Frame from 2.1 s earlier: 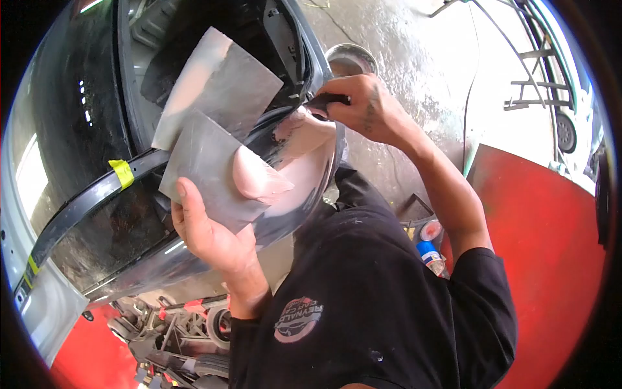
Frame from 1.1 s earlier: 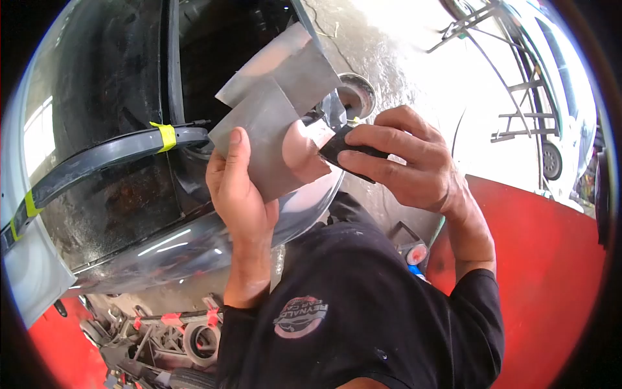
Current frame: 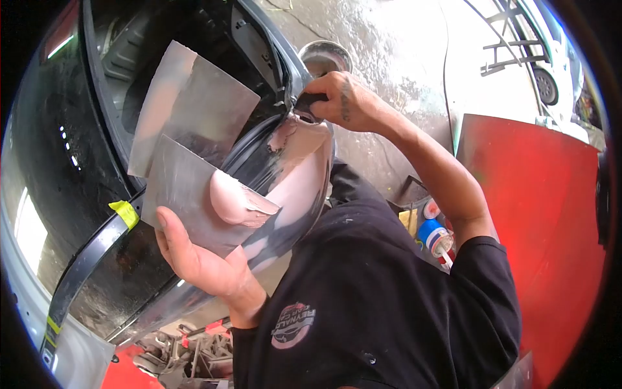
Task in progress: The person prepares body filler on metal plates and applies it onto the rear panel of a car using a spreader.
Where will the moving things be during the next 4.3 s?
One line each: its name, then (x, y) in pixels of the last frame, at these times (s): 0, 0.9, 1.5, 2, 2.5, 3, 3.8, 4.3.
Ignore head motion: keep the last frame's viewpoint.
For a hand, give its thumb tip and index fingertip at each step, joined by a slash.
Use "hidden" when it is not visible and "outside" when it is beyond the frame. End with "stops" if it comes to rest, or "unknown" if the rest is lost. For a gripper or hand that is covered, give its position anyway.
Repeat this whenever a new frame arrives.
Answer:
metal plates with pink filler: (194, 151) (196, 156) (193, 179) (197, 186) (194, 196) (191, 204) (190, 205) (195, 175)
black spreader: (309, 103) (305, 113) (301, 112) (299, 114) (299, 120) hidden hidden (342, 120)
left hand: (156, 212)/(162, 179) (156, 219)/(164, 185) (156, 241)/(164, 206) (157, 248)/(163, 214) (156, 256)/(167, 221) (160, 272)/(165, 233) (152, 271)/(159, 234) (155, 247)/(160, 204)
right hand: (318, 109)/(309, 99) (316, 113)/(304, 107) (310, 116)/(300, 106) (304, 116)/(297, 109) (300, 131)/(290, 124) (286, 143)/(284, 139) (270, 179)/(265, 171) (357, 128)/(336, 114)

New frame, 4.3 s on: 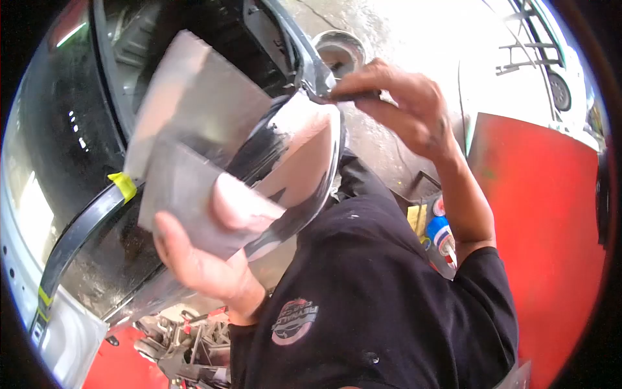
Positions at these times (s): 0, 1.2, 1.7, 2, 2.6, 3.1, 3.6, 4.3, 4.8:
metal plates with pink filler: (196, 148) (208, 122) (204, 128) (204, 129) (196, 142) (200, 152) (196, 165) (185, 180) (185, 180)
black spreader: (350, 95) (332, 80) (315, 84) (313, 89) (314, 91) (312, 93) (304, 98) hidden hidden
left hand: (149, 218)/(160, 177) (166, 183)/(168, 151) (161, 193)/(168, 160) (159, 194)/(168, 160) (156, 209)/(162, 173) (158, 218)/(166, 185) (156, 229)/(163, 197) (150, 240)/(161, 207) (149, 240)/(161, 204)
right hand: (365, 104)/(344, 89) (340, 85)/(331, 79) (321, 87)/(316, 80) (316, 95)/(311, 88) (323, 96)/(317, 88) (317, 95)/(309, 86) (309, 102)/(303, 93) (290, 133)/(290, 132) (271, 162)/(268, 161)

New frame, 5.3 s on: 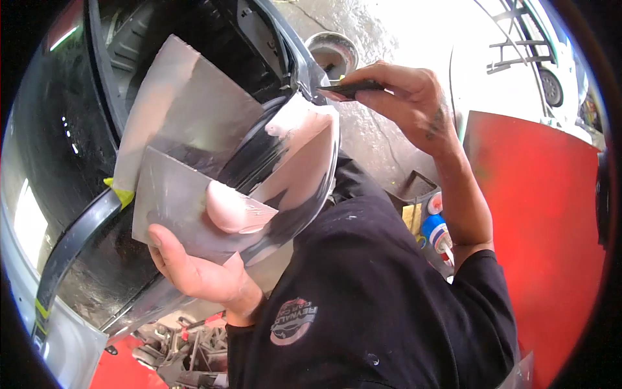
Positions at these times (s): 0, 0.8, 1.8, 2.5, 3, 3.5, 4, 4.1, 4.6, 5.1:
metal plates with pink filler: (190, 158) (200, 144) (193, 157) (191, 161) (192, 142) (235, 112) (248, 118) (248, 124) (228, 136) (276, 85)
black spreader: (350, 89) (314, 91) (279, 124) (342, 93) (356, 89) (353, 88) (355, 152) (341, 161) (357, 184) (372, 93)
left hand: (158, 234)/(152, 195) (161, 213)/(157, 180) (156, 229)/(164, 192) (152, 238)/(158, 199) (180, 195)/(150, 183) (200, 163)/(197, 139) (212, 177)/(220, 141) (210, 180)/(222, 142) (197, 201)/(201, 164) (284, 138)/(271, 133)
right hand: (365, 96)/(347, 83) (318, 94)/(310, 88) (292, 126)/(297, 125) (354, 101)/(336, 85) (365, 94)/(354, 82) (370, 92)/(355, 79) (381, 156)/(372, 148) (380, 158)/(364, 158) (391, 186)/(379, 194) (413, 90)/(400, 92)

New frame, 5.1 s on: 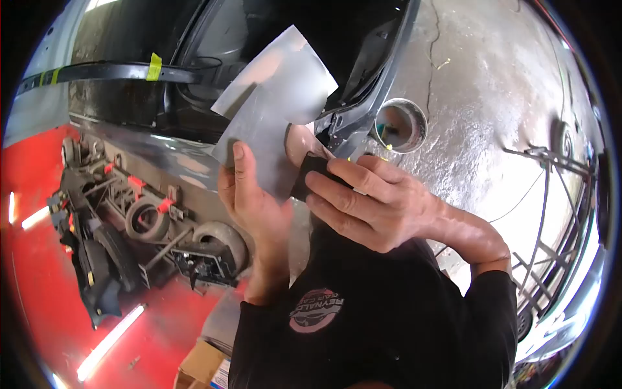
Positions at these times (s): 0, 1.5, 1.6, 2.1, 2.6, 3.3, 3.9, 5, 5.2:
metal plates with pink filler: (272, 112) (205, 194) (203, 197) (202, 196) (202, 196) (205, 202) (215, 214) (222, 204) (222, 204)
black spreader: (313, 177) (271, 138) (269, 139) (262, 139) (267, 137) (266, 141) (269, 136) (300, 137) (305, 136)
left hand: (233, 146)/(243, 133) (190, 241)/(192, 225) (189, 243)/(192, 225) (187, 242)/(193, 227) (186, 243)/(194, 228) (191, 250)/(194, 235) (199, 257)/(202, 239) (205, 247)/(205, 229) (205, 244)/(204, 226)
right hand: (346, 206)/(326, 196) (298, 151)/(278, 143) (298, 148)/(279, 140) (289, 148)/(267, 141) (294, 144)/(267, 137) (287, 142)/(260, 138) (290, 141)/(268, 135) (322, 140)/(296, 134) (324, 139)/(300, 134)

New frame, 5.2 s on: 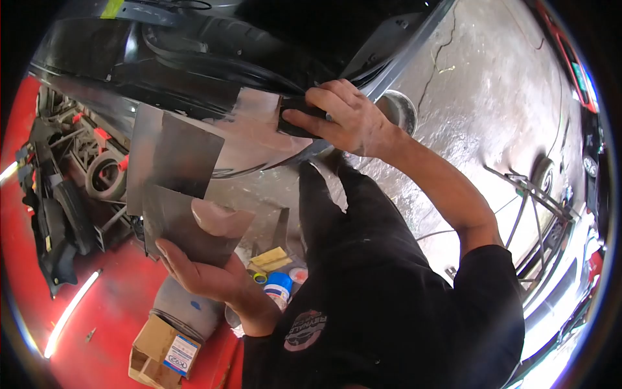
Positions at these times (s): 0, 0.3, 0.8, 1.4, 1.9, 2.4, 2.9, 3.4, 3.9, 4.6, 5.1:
metal plates with pink filler: (179, 190) (177, 191) (180, 188) (175, 192) (156, 193) (144, 186) (127, 176) (145, 161) (159, 172) (166, 169) (165, 172)
black spreader: (297, 116) (302, 117) (310, 119) (330, 118) (324, 117) (316, 95) (350, 118) (324, 125) (321, 153) (327, 131) (309, 156)
left hand: (155, 244)/(156, 216) (152, 245)/(155, 216) (154, 242)/(155, 211) (164, 245)/(149, 219) (134, 253)/(137, 221) (121, 241)/(126, 212) (105, 227)/(110, 194) (114, 229)/(109, 182) (129, 235)/(124, 190) (131, 233)/(127, 185) (135, 236)/(127, 190)
right hand: (319, 124)/(292, 113) (321, 127)/(294, 113) (329, 126)/(307, 113) (355, 126)/(332, 117) (338, 134)/(330, 111) (329, 107)/(314, 89) (353, 127)/(349, 111) (334, 136)/(330, 120) (338, 159)/(328, 145) (338, 144)/(333, 127) (322, 176)/(318, 152)

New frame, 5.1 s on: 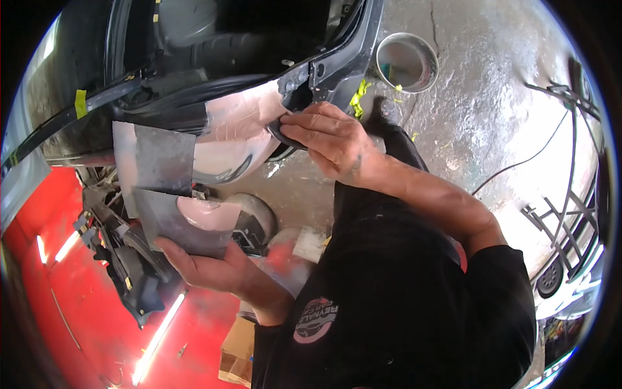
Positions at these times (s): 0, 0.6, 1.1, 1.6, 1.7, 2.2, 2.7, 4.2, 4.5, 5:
metal plates with pink filler: (170, 193) (170, 192) (166, 188) (168, 181) (166, 179) (167, 173) (166, 181) (165, 181) (177, 161) (142, 182)
black spreader: (285, 132) (282, 102) (308, 107) (300, 122) (310, 118) (302, 122) (276, 128) (292, 127) (244, 180) (247, 155)
left hand: (155, 245)/(149, 215) (155, 242)/(151, 213) (150, 239)/(147, 211) (151, 228)/(148, 200) (149, 227)/(145, 199) (147, 223)/(146, 194) (147, 229)/(147, 201) (146, 236)/(145, 206) (153, 218)/(159, 192) (144, 238)/(137, 222)
right hand: (311, 145)/(288, 126) (309, 113)/(285, 98) (333, 115)/(308, 103) (327, 124)/(301, 114) (335, 119)/(310, 109) (326, 123)/(302, 114) (310, 132)/(281, 124) (327, 129)/(296, 119) (292, 202)/(258, 190) (282, 153)/(252, 150)

